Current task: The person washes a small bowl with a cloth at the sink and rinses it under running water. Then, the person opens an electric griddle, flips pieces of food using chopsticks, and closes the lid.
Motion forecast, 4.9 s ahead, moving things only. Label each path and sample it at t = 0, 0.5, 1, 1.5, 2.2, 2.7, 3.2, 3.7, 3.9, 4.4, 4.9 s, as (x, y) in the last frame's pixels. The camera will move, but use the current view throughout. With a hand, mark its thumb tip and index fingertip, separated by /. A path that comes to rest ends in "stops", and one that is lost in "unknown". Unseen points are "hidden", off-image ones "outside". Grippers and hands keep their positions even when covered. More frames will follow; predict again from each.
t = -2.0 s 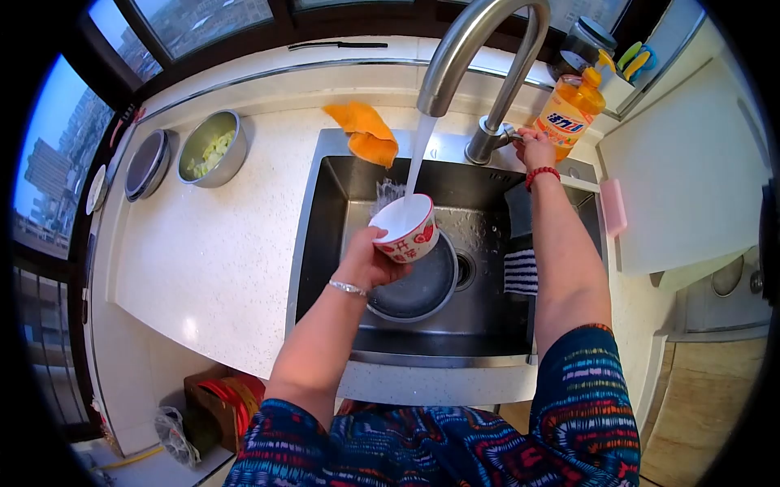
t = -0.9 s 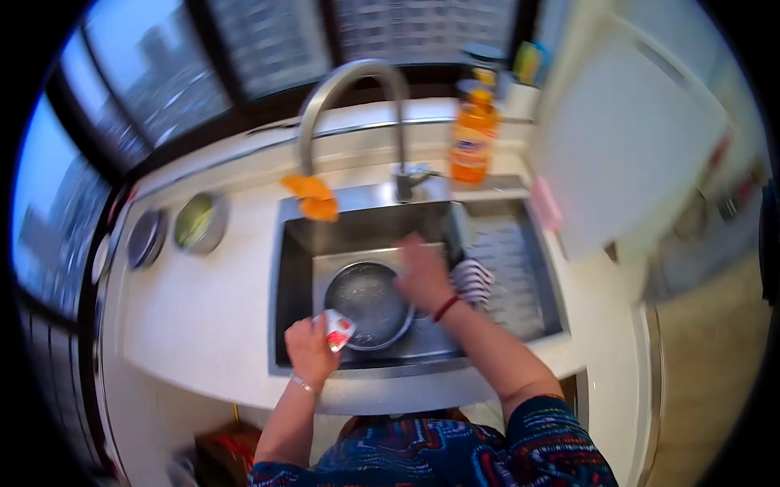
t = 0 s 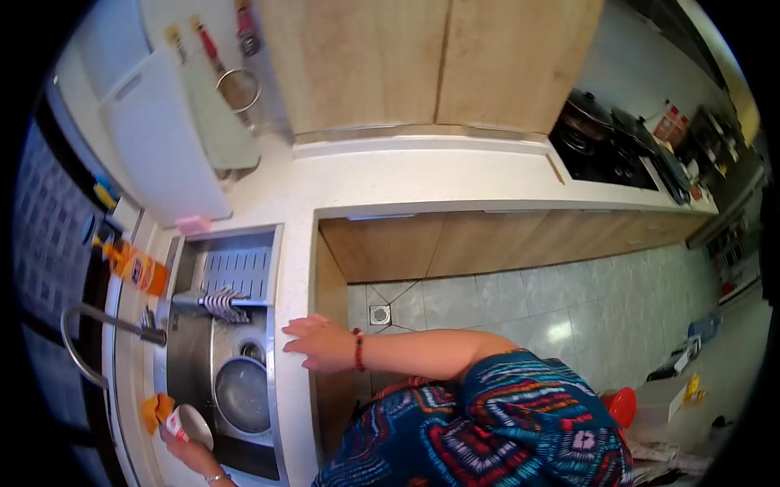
small white bowl with red pattern: (189, 427) (226, 350) (484, 208) (529, 176) (521, 171) (551, 160) stops
left hand: (181, 440)/(164, 427) (226, 376)/(227, 368) (490, 213)/(484, 208) (535, 169)/(529, 169) (529, 159)/(523, 162) (561, 148)/(556, 150) (648, 200)/(647, 199) (656, 193)/(654, 192) (657, 191)/(656, 191) (679, 209)/(678, 209) (697, 227)/(695, 227)
right hand: (305, 360)/(288, 347) (740, 319)/(742, 309) (748, 309)/(747, 298) (685, 230)/(679, 226) (647, 209)/(642, 209) (692, 265)/(688, 264) (702, 281)/(697, 280) (703, 224)/(699, 225) (702, 212)/(699, 212) (725, 234)/(723, 234) (742, 257)/(740, 256)

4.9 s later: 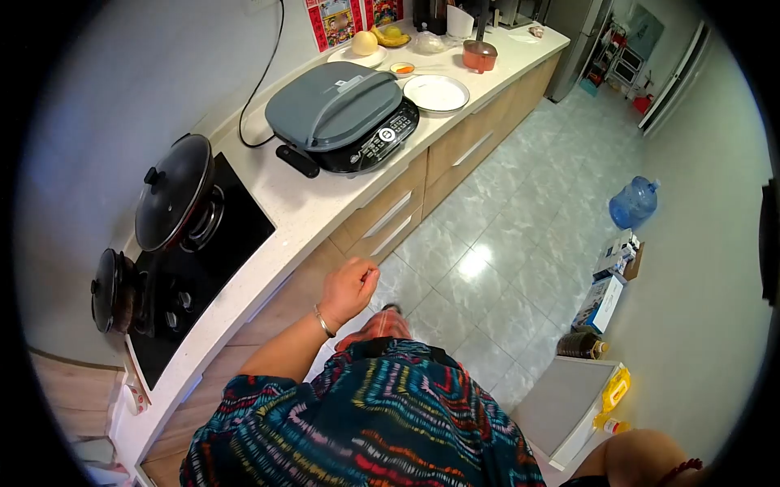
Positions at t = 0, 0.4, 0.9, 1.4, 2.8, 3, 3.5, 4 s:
left hand: (376, 274)/(375, 273) (402, 193)/(399, 193) (424, 111)/(423, 108) (471, 70)/(472, 69) (337, 374)/(337, 376) (316, 424)/(319, 428) (239, 458)/(229, 460) (155, 413)/(146, 412)
right hand: (593, 408)/(593, 384) (615, 269)/(609, 253) (568, 104)/(564, 104) (617, 64)/(612, 62) (481, 246)/(479, 246) (427, 267)/(420, 270) (325, 315)/(320, 313) (263, 346)/(256, 349)

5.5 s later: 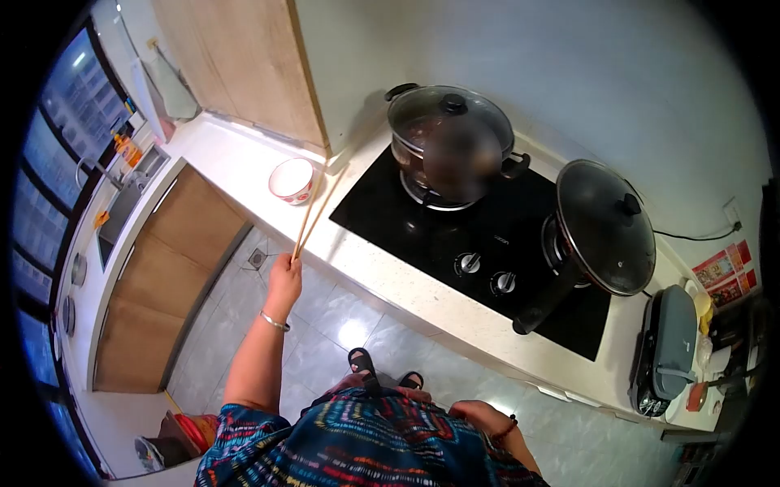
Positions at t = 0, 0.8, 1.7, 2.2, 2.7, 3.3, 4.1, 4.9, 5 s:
pair of wooden chopsticks: (314, 212) (144, 274) (89, 254) (92, 228) (98, 230) (93, 223) (155, 220) (268, 398) (291, 428)
left hand: (296, 259)/(295, 261) (151, 312)/(157, 311) (100, 274)/(103, 274) (96, 236)/(98, 237) (103, 241)/(105, 242) (97, 241)/(94, 232) (140, 237)/(144, 233) (253, 304)/(260, 303) (283, 309)/(291, 307)
right hand: (456, 404)/(445, 412) (259, 362)/(261, 356) (154, 243)/(157, 243) (156, 238)/(159, 240) (146, 255)/(151, 254) (141, 265)/(146, 265) (156, 303)/(159, 295) (275, 402)/(273, 403) (309, 445)/(309, 441)

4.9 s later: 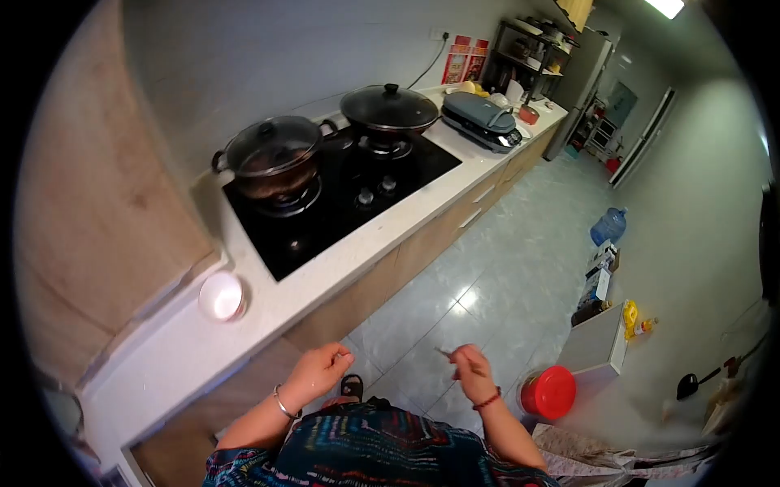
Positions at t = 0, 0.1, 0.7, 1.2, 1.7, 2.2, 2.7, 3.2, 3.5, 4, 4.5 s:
pair of wooden chopsticks: (453, 357) (479, 349) (572, 261) (571, 197) (568, 167) (554, 133) (546, 129) (537, 126) (535, 127) (532, 126) (523, 116)
gray electric griddle lid: (479, 112) (479, 112) (479, 112) (479, 112) (479, 112) (485, 113) (488, 111) (477, 77) (448, 74) (439, 77) (470, 68)
left hand: (350, 359)/(347, 358) (364, 324)/(360, 325) (492, 225)/(487, 223) (504, 158)/(501, 156) (500, 118)/(497, 113) (493, 120)/(491, 119) (491, 117)/(489, 116) (471, 64)/(466, 69) (434, 47)/(433, 52) (413, 43)/(411, 47) (459, 109)/(453, 106)
right hand: (456, 356)/(455, 364) (495, 336)/(489, 343) (594, 267)/(585, 267) (594, 201)/(588, 203) (593, 171)/(584, 170) (575, 133)/(572, 134) (568, 129)/(565, 130) (560, 123)/(556, 124) (558, 124)/(554, 126) (554, 123)/(549, 123) (543, 113)/(539, 113)

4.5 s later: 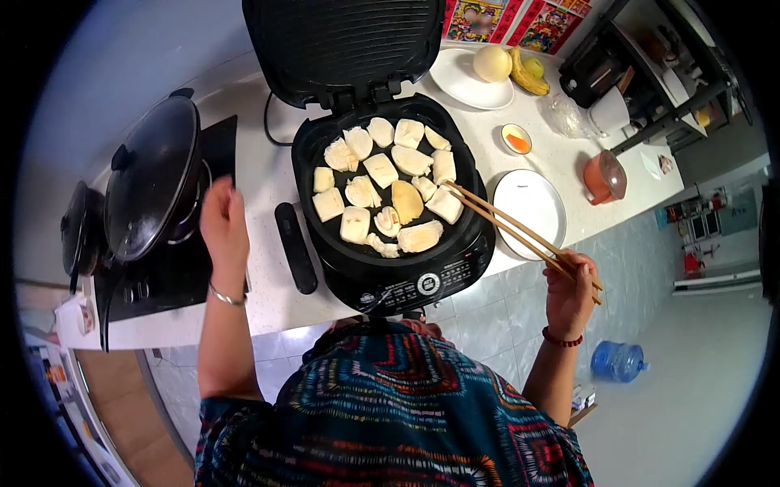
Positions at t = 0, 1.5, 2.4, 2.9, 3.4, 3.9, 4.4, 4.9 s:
pair of wooden chopsticks: (522, 237) (442, 170) (506, 143) (476, 135) (469, 136) (451, 141) (445, 142) (455, 140)
square pale food slice: (409, 133) (405, 133) (407, 116) (403, 127) (406, 135) stops
right hand: (586, 268)/(576, 258) (454, 189)/(453, 181) (565, 145)/(551, 141) (519, 127)/(505, 130) (513, 123)/(497, 129) (494, 126)/(482, 130) (484, 128)/(473, 132) (505, 127)/(491, 134)

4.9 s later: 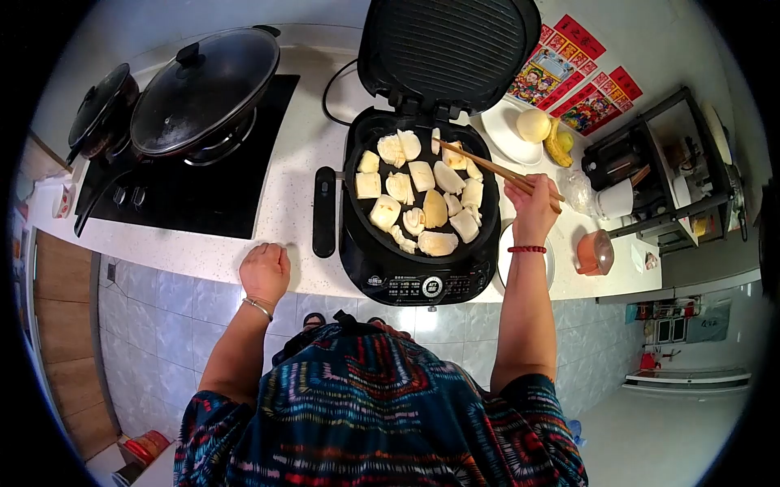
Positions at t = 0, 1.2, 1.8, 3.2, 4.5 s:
pair of wooden chopsticks: (500, 172) (505, 172) (532, 216) (501, 176) (509, 202)
small rounded pale food slice: (435, 141) (434, 151) (447, 158) (439, 150) (446, 164)
left hand: (282, 251)/(278, 254) (285, 250)/(280, 256) (434, 326)/(434, 320) (422, 325)/(423, 319) (417, 326)/(423, 318)
right hand: (543, 175)/(529, 177) (538, 173)/(527, 172) (570, 225)/(556, 219) (534, 180)/(520, 179) (545, 206)/(532, 201)

